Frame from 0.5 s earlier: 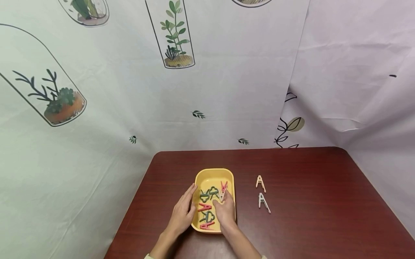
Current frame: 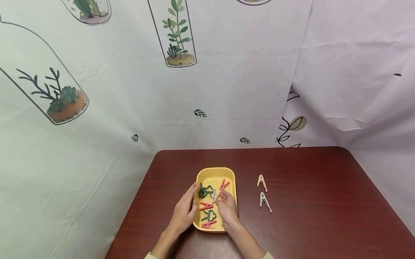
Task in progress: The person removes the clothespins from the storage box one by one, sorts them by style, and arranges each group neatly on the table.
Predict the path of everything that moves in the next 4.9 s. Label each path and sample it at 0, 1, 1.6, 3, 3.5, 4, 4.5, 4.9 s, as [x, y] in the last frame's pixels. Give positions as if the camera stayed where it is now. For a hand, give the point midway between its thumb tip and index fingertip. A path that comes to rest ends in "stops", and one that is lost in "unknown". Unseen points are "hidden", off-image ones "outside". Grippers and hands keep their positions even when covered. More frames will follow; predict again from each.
pale pink clothespin: [216, 196] [216, 196] [215, 196] [211, 199] [207, 194] [207, 192] [207, 190] [209, 187]
right hand: [217, 198] [208, 196] [208, 194] [206, 204] [201, 195] [200, 191] [201, 188] [203, 186]

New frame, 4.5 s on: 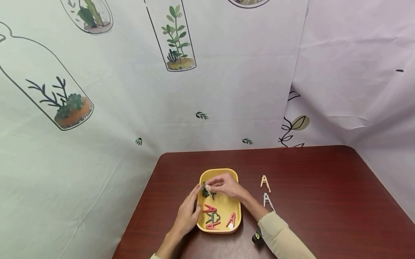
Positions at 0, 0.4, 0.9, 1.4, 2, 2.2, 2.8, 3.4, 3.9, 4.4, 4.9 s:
pale pink clothespin: [209, 191] [211, 188] [217, 182] [234, 178] [255, 182] [261, 184] [271, 202] [271, 219] [272, 224] [275, 227] [275, 229]
right hand: [204, 190] [205, 187] [211, 179] [230, 173] [253, 178] [259, 180] [269, 196] [267, 211] [268, 216] [269, 219] [269, 221]

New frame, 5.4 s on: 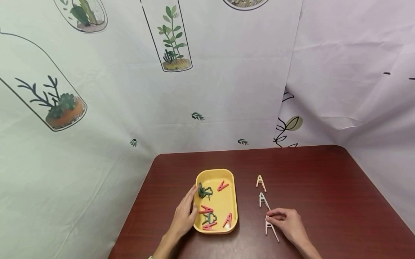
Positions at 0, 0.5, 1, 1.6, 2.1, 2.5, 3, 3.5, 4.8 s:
right hand: [265, 221] [265, 221] [271, 215] [281, 200] [285, 188] [277, 179] [254, 170] [227, 169] [199, 188]

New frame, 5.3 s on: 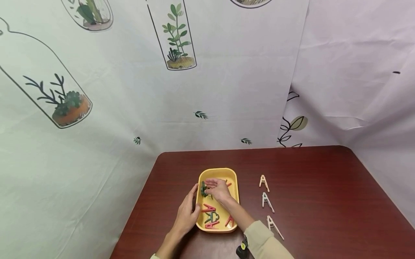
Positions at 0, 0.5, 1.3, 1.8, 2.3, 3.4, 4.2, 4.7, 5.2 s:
dark green clip: [204, 190] [203, 189] [203, 191] [202, 190] [202, 188] [206, 181] [214, 184] [234, 186] [260, 179]
right hand: [202, 187] [200, 192] [199, 196] [197, 194] [197, 191] [200, 183] [210, 188] [231, 189] [257, 180]

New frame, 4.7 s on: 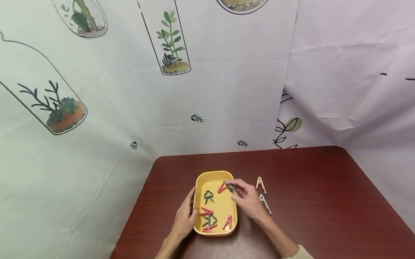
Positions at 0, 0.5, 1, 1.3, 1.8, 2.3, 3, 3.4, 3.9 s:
dark green clip: [230, 188] [256, 180] [264, 176] [268, 176] [275, 173] [278, 172] [276, 176] [275, 178] [273, 184]
right hand: [227, 191] [253, 181] [268, 175] [273, 175] [279, 173] [281, 171] [276, 173] [274, 174] [271, 179]

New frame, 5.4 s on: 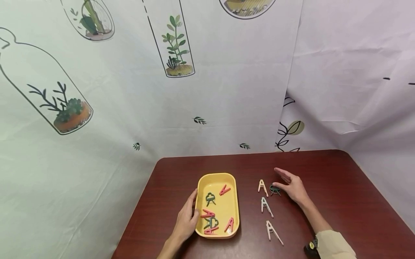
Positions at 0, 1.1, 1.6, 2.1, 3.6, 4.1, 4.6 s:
right hand: [273, 178] [249, 170] [230, 174] [214, 181] [205, 196] stops

